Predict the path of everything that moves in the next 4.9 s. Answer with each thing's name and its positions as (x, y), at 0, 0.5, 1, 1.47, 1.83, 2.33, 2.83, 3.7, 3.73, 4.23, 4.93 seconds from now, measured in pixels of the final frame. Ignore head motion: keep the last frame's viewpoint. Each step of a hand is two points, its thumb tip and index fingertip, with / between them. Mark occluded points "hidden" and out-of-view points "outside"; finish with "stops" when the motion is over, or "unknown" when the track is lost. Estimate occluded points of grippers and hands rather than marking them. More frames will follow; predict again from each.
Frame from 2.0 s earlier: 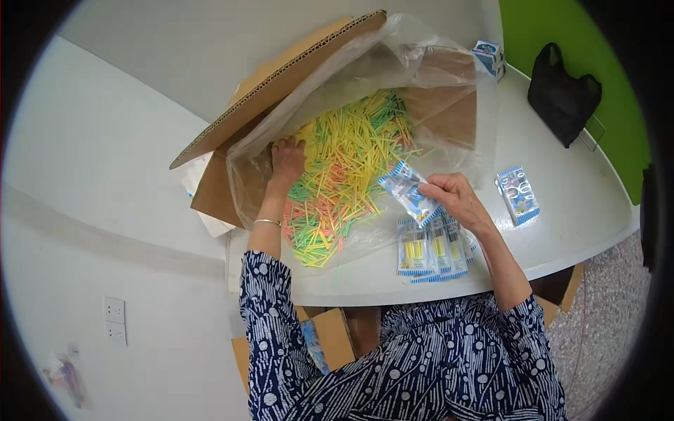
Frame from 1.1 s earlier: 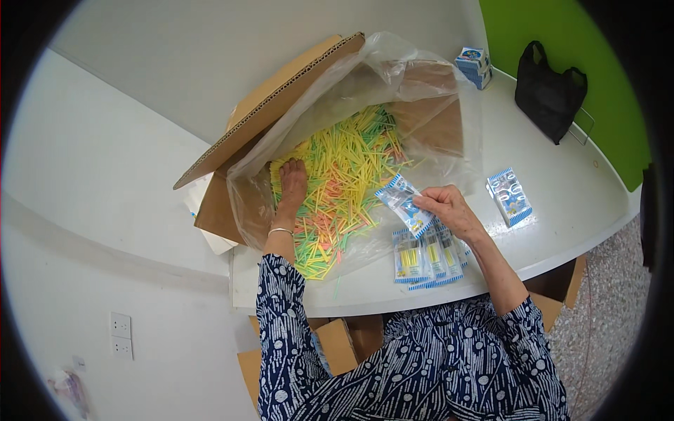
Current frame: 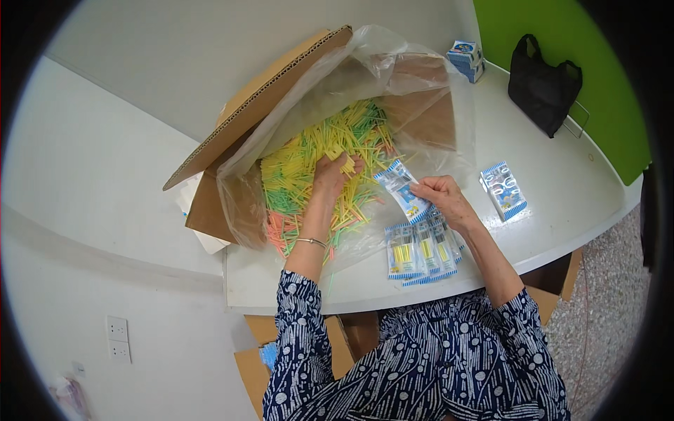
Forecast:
blue and silver striped pouch: (403, 189) (403, 192) (407, 198) (411, 207) (414, 204) (408, 198) (403, 207) (399, 213) (399, 213) (397, 252) (385, 262)
blue and silver striped pouch: (503, 191) (503, 191) (503, 191) (503, 191) (503, 191) (503, 191) (503, 191) (503, 191) (503, 191) (493, 183) (473, 176)
bunch of yellow sticks: (341, 160) (343, 155) (366, 164) (381, 172) (382, 177) (413, 203) (409, 212) (402, 216) (402, 216) (396, 255) (385, 263)
left hand: (345, 152)/(348, 152) (342, 143)/(347, 147) (363, 150)/(379, 153) (385, 164)/(396, 166) (384, 174)/(400, 172) (386, 174)/(391, 163) (406, 194)/(402, 174) (404, 205)/(405, 185) (403, 204)/(404, 185) (398, 245)/(401, 227) (425, 197)/(420, 176)
right hand: (411, 188)/(409, 198) (413, 189)/(409, 199) (420, 194)/(415, 204) (419, 203)/(414, 211) (422, 203)/(416, 210) (420, 198)/(412, 200) (407, 220)/(402, 219) (397, 229)/(406, 231) (397, 229)/(404, 231) (489, 178)/(498, 167) (488, 181)/(489, 170)

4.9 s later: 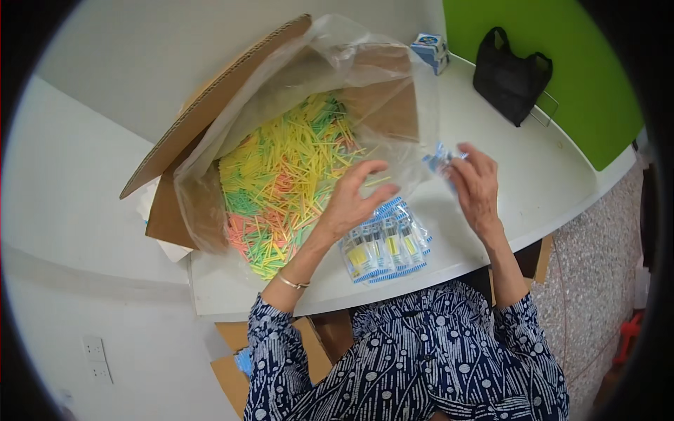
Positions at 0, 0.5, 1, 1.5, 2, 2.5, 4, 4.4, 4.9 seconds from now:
blue and silver striped pouch: (442, 166) (397, 202) (385, 218) (399, 191) (340, 236) (342, 252) (342, 239) (339, 165) (345, 159)
bunch of mostly yellow sticks: hidden hidden hidden hidden hidden hidden (298, 169) (298, 169) (319, 177)
left hand: (393, 189)/(387, 168) (385, 194)/(386, 189) (370, 206)/(370, 201) (312, 219)/(305, 193) (318, 214)/(303, 191) (307, 214)/(290, 192) (308, 177)/(303, 165) (310, 165)/(317, 164) (326, 167)/(326, 162)
right hand: (457, 171)/(458, 160) (403, 200)/(407, 200) (391, 212)/(406, 218) (410, 186)/(422, 200) (342, 228)/(346, 221) (344, 248)/(345, 240) (344, 236)/(348, 234) (341, 168)/(334, 170) (344, 160)/(336, 157)

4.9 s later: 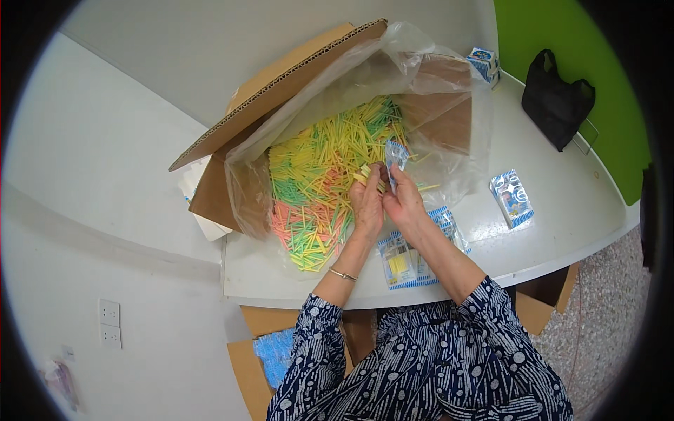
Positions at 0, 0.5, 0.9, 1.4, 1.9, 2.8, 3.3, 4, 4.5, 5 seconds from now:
blue and silver striped pouch: (396, 163) (383, 185) (396, 196) (400, 199) (402, 195) (399, 208) (400, 222) (385, 262) stops
blue and silver striped pouch: (511, 198) (511, 198) (511, 198) (511, 198) (511, 198) (511, 198) (511, 198) (504, 195) (435, 207) (430, 233)
bunch of mostly yellow sticks: (369, 178) (343, 161) (363, 168) (365, 174) (387, 186) (403, 213) (401, 230) (386, 263) stops
left hand: (377, 168)/(377, 164) (328, 141)/(346, 145) (351, 144)/(372, 155) (362, 157)/(389, 162) (381, 168)/(382, 159) (404, 195)/(401, 180) (404, 209)/(404, 194) (412, 219)/(411, 200) (428, 202)/(428, 200) (416, 215)/(418, 211)
right hand: (394, 164)/(386, 161) (390, 182)/(387, 186) (400, 196)/(395, 200) (404, 200)/(399, 204) (404, 192)/(395, 195) (400, 224)/(403, 227) (420, 221)/(419, 213) (516, 184)/(520, 181) (442, 210)/(447, 193) (432, 224)/(434, 225)

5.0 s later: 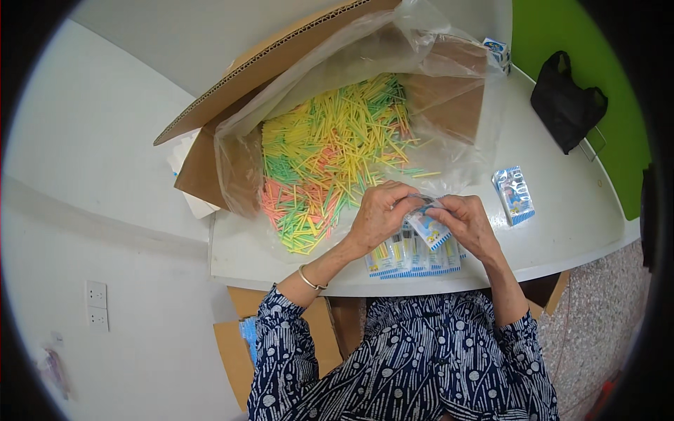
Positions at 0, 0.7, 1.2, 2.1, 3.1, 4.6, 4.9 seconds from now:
blue and silver striped pouch: (429, 222) (417, 203) (397, 215) (401, 214) stops
left hand: (416, 202)/(418, 198) (385, 177)/(387, 163) (344, 183)/(367, 168) (344, 203)/(353, 177) (348, 178)/(354, 165) (334, 219)/(361, 205) (320, 216)/(341, 202)
right hand: (431, 213)/(433, 214) (427, 202)/(437, 203) (400, 214)/(405, 213) (404, 211)/(404, 205) (403, 210)/(403, 202) (404, 211)/(406, 208) (404, 211)/(406, 209)

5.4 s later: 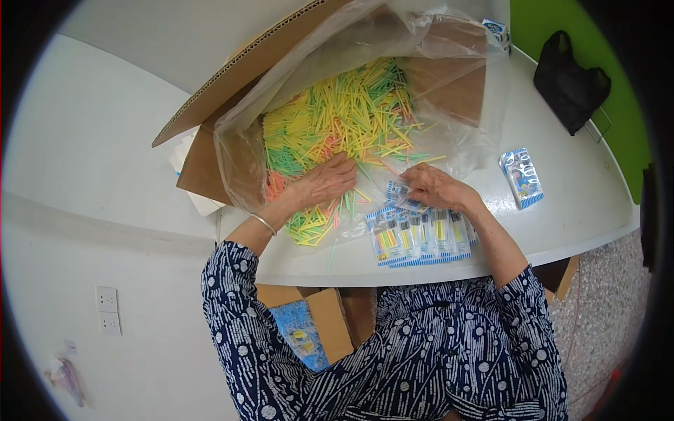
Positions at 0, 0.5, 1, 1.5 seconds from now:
left hand: (339, 186)/(348, 179) (357, 142)/(353, 133) (368, 153)/(355, 135) (352, 129)/(344, 122)

